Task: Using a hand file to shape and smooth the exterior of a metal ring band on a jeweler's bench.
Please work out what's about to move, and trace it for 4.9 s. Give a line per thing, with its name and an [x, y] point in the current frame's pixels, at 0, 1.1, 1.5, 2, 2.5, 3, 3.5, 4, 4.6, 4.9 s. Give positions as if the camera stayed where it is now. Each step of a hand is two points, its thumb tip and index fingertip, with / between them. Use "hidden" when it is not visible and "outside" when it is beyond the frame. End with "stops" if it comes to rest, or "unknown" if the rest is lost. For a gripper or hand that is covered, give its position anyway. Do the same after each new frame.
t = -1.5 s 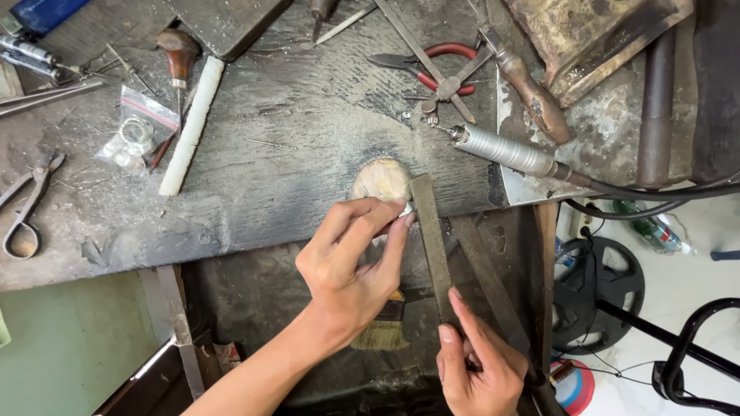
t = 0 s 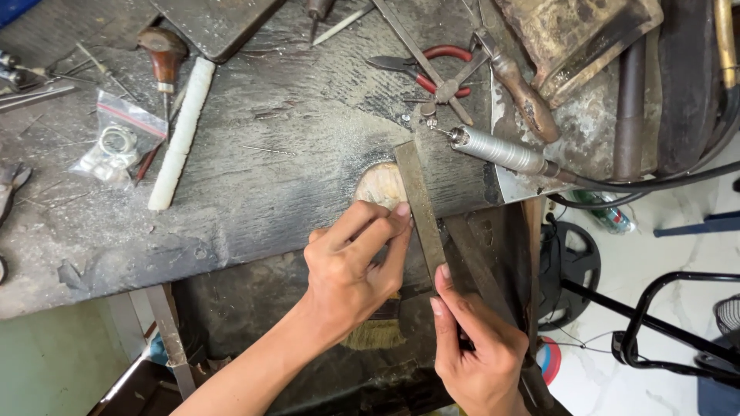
flat steel hand file: [429, 233] [440, 225] [442, 262] [419, 188] [438, 212] [432, 227] [411, 158] [438, 250] [405, 148] [434, 205]
right hand: [435, 299]/[441, 272] [455, 315]/[461, 289] [450, 322]/[455, 296] [437, 263]/[437, 237] [448, 285]/[455, 258] [446, 293]/[449, 265] [432, 241]/[433, 211] [450, 313]/[455, 289] [431, 234]/[427, 207] [445, 279]/[453, 255]

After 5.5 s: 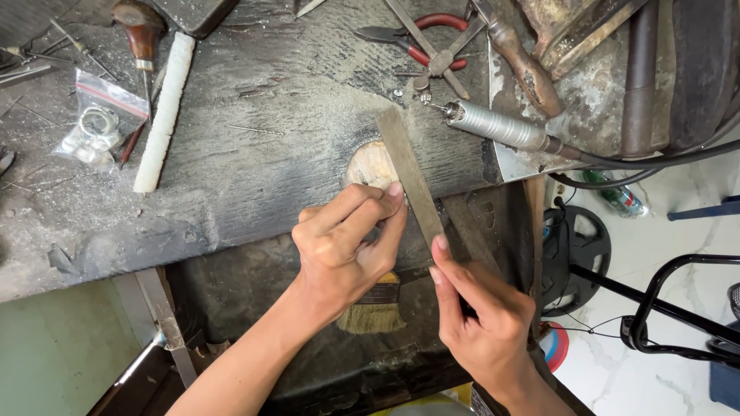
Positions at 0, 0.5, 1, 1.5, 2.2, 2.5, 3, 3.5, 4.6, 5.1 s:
flat steel hand file: [420, 199] [407, 143] [432, 229] [397, 136] [433, 232] [431, 222] [400, 152] [437, 233] [438, 234] [423, 133]
left hand: [398, 186]/[387, 221] [400, 189]/[392, 214] [398, 188]/[387, 223] [401, 186]/[390, 219] [399, 188]/[387, 220] [399, 187]/[386, 222] [399, 189]/[389, 218] [401, 189]/[391, 216] [402, 188]/[392, 217] [406, 193]/[402, 205]
right hand: [436, 266]/[434, 243] [428, 234]/[428, 203] [445, 289]/[449, 268] [422, 225]/[420, 196] [447, 294]/[452, 270] [444, 284]/[447, 260] [425, 233]/[422, 205] [455, 298]/[458, 276] [453, 291]/[456, 270] [442, 226]/[451, 191]

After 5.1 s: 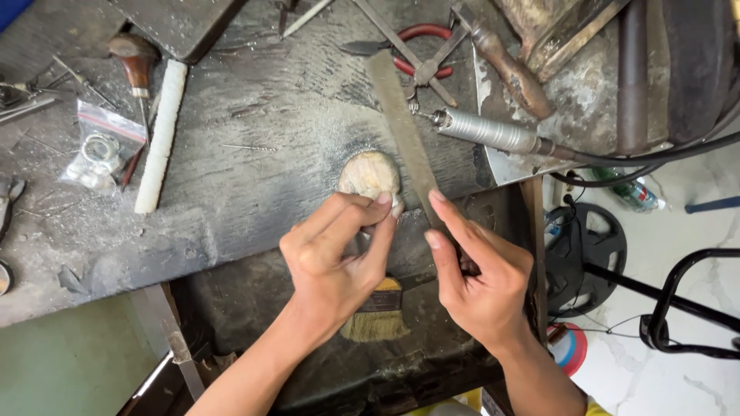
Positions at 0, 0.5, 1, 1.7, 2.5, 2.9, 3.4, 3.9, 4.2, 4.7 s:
flat steel hand file: [408, 143] [416, 130] [426, 127] [430, 178] [431, 256] [433, 255] [428, 259] [416, 224] [391, 175] [429, 221]
silver metal ring: [394, 203] [406, 239] [406, 236] [393, 204] [396, 200] [394, 201] [387, 203] stops
left hand: [393, 204]/[389, 216] [404, 251]/[409, 218] [398, 251]/[401, 228] [385, 203]/[388, 210] [392, 203]/[388, 200] [387, 208]/[385, 200] [379, 207]/[371, 220] [379, 201]/[371, 224] [379, 201]/[372, 224] [390, 204]/[378, 221]
right hand: [432, 234]/[438, 200] [416, 247]/[421, 226] [415, 246]/[421, 225] [436, 266]/[456, 223] [444, 314]/[442, 283] [446, 311]/[450, 282] [442, 317]/[445, 291] [433, 294]/[433, 261] [413, 255]/[410, 223] [455, 313]/[459, 285]

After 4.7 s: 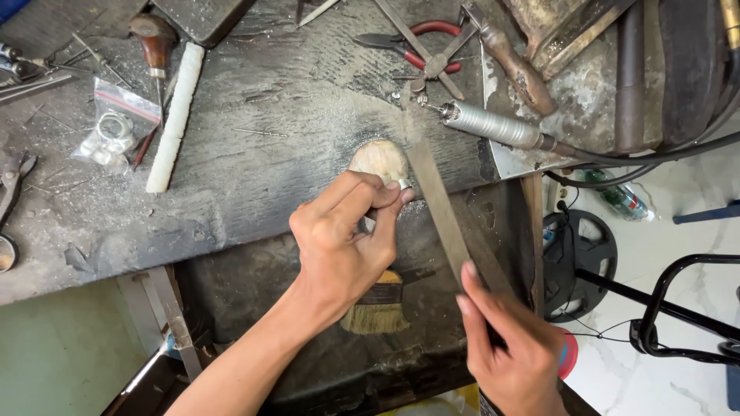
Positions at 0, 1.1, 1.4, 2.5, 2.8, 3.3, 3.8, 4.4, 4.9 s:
flat steel hand file: [441, 208] [405, 168] [409, 155] [412, 159] [443, 243] [426, 207] [400, 149] [439, 231] [405, 170]
left hand: [405, 188]/[393, 203] [391, 185]/[383, 209] [398, 185]/[389, 207] [402, 185]/[389, 205] [388, 185]/[386, 209] [389, 185]/[384, 209] [398, 186]/[390, 206] [392, 186]/[387, 210] [390, 186]/[387, 207]
right hand: [464, 297]/[469, 269] [430, 242]/[424, 209] [433, 235]/[433, 200] [436, 237]/[437, 202] [461, 298]/[463, 276] [447, 273]/[444, 241] [429, 229]/[427, 191] [458, 290]/[458, 263] [430, 248]/[425, 211]

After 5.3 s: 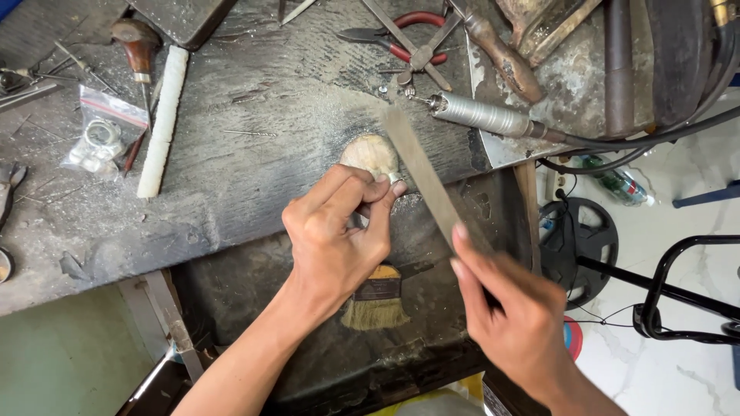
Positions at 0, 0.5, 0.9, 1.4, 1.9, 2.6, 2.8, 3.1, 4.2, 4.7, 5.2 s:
flat steel hand file: [436, 196] [417, 200] [430, 175] [422, 208] [442, 240] [440, 233] [422, 205] [439, 226] [436, 101] [424, 70] [415, 54]
silver metal ring: [393, 179] [389, 181] [393, 179] [389, 183] [389, 182] [391, 181] [390, 182] [392, 180] [409, 198] [388, 194] [380, 185]
left hand: [397, 180]/[379, 203] [384, 178]/[378, 202] [397, 181]/[379, 202] [383, 178]/[378, 202] [383, 180]/[377, 202] [388, 178]/[380, 200] [392, 179]/[382, 201] [388, 176]/[381, 200] [395, 206]/[413, 176] [370, 193]/[382, 180] [363, 188]/[374, 172]
right hand: [456, 265]/[459, 230] [438, 264]/[437, 226] [455, 245]/[456, 214] [446, 265]/[443, 232] [464, 293]/[465, 267] [461, 287]/[465, 260] [449, 265]/[447, 231] [460, 285]/[463, 251] [408, 199]/[421, 184] [386, 200]/[407, 184] [378, 191]/[400, 176]

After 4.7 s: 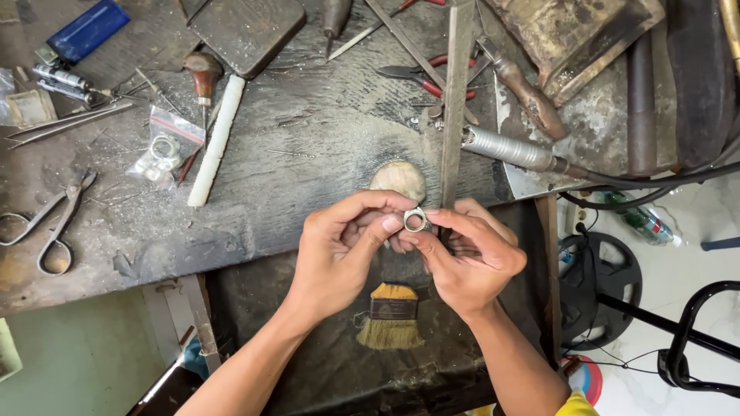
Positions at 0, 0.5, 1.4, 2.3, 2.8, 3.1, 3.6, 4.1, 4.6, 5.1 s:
flat steel hand file: [454, 110] [447, 96] [438, 98] [458, 224] [458, 235] [448, 236] [422, 248] [413, 259] [405, 250] [388, 168]
silver metal ring: [414, 221] [407, 212] [410, 213] [396, 195] [412, 187] [407, 160] [378, 194] stops
left hand: [398, 220]/[409, 208] [392, 214]/[402, 200] [398, 221]/[407, 216] [401, 204]/[398, 188] [417, 201]/[415, 194] [407, 165]/[415, 157] [377, 203]/[379, 194] [377, 201]/[377, 197] [373, 197]/[378, 197] [370, 197]/[375, 198]
right hand: [411, 226]/[432, 213] [404, 217]/[426, 204] [411, 225]/[421, 206] [457, 291]/[469, 254] [456, 301]/[467, 266] [451, 301]/[460, 266] [430, 310]/[440, 277] [424, 319]/[425, 289] [409, 304]/[413, 280] [395, 245]/[404, 215]

